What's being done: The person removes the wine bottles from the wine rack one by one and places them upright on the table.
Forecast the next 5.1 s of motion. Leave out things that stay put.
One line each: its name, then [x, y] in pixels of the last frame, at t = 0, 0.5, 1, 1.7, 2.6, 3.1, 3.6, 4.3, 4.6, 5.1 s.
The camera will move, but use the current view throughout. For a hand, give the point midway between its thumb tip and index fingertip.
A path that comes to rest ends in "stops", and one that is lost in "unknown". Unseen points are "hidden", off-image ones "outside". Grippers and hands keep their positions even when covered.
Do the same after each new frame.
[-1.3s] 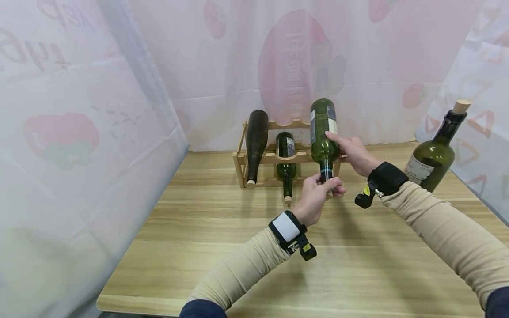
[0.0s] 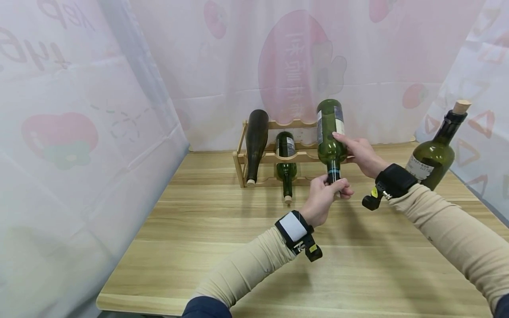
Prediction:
green wine bottle with teal neck band: [332, 140] [333, 140] [336, 140] [339, 141] [343, 142] [344, 143] [347, 144] [349, 144] [351, 145] [354, 146]
left hand: [339, 179] [342, 179] [344, 180] [347, 181] [351, 182] [353, 183] [356, 184] [358, 186] [360, 186] [362, 188]
right hand: [328, 142] [330, 142] [331, 142] [335, 143] [339, 143] [341, 144] [344, 145] [346, 146] [347, 146] [350, 148]

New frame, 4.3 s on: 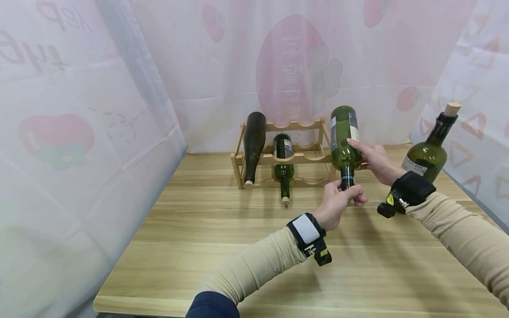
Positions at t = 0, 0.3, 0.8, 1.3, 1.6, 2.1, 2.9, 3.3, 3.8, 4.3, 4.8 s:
green wine bottle with teal neck band: [345, 145] [347, 146] [349, 147] [350, 147] [351, 147] [352, 146] [356, 145] [359, 142] [359, 144] [360, 142] [361, 140]
left hand: [354, 186] [356, 186] [358, 188] [359, 188] [359, 188] [360, 189] [364, 183] [364, 180] [365, 180] [366, 178] [361, 166]
right hand: [342, 147] [343, 147] [346, 149] [347, 149] [348, 150] [350, 150] [357, 142] [364, 151] [351, 163] [347, 164] [349, 158]

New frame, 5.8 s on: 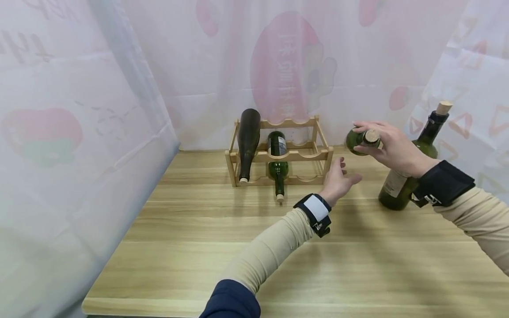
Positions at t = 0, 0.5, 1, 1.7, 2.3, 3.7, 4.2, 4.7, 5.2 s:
green wine bottle with teal neck band: [360, 140] [360, 145] [365, 148] [368, 151] [371, 152] [381, 154] [379, 155] stops
left hand: [345, 165] [344, 159] [347, 164] [351, 169] [356, 170] [364, 173] stops
right hand: [348, 140] [351, 135] [358, 128] [369, 124] [374, 126] [381, 128] [377, 133] stops

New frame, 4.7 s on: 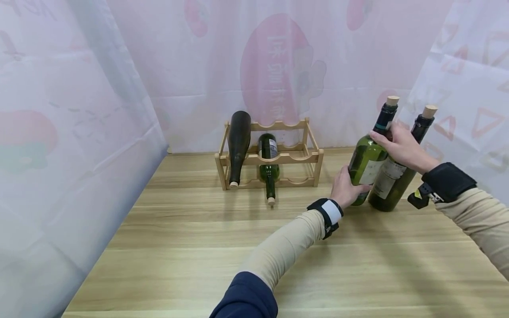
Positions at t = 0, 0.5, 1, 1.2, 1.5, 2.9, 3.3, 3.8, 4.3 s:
right hand: [369, 136] [369, 139] [368, 140] [367, 140] [366, 140] [363, 138] [363, 141] [368, 145] [373, 156]

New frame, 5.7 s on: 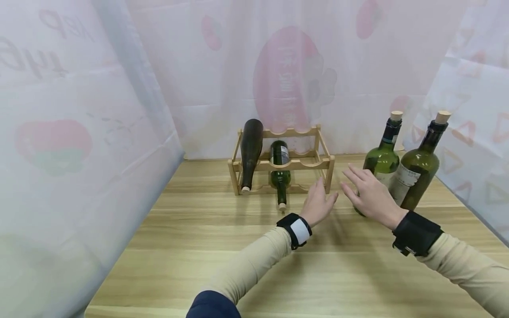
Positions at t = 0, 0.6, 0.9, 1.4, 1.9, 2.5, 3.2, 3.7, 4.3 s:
left hand: [322, 184] [298, 183] [294, 184] [285, 183] [280, 183] [269, 184] [252, 186] [247, 189] [238, 177]
right hand: [336, 178] [320, 177] [317, 176] [313, 175] stops

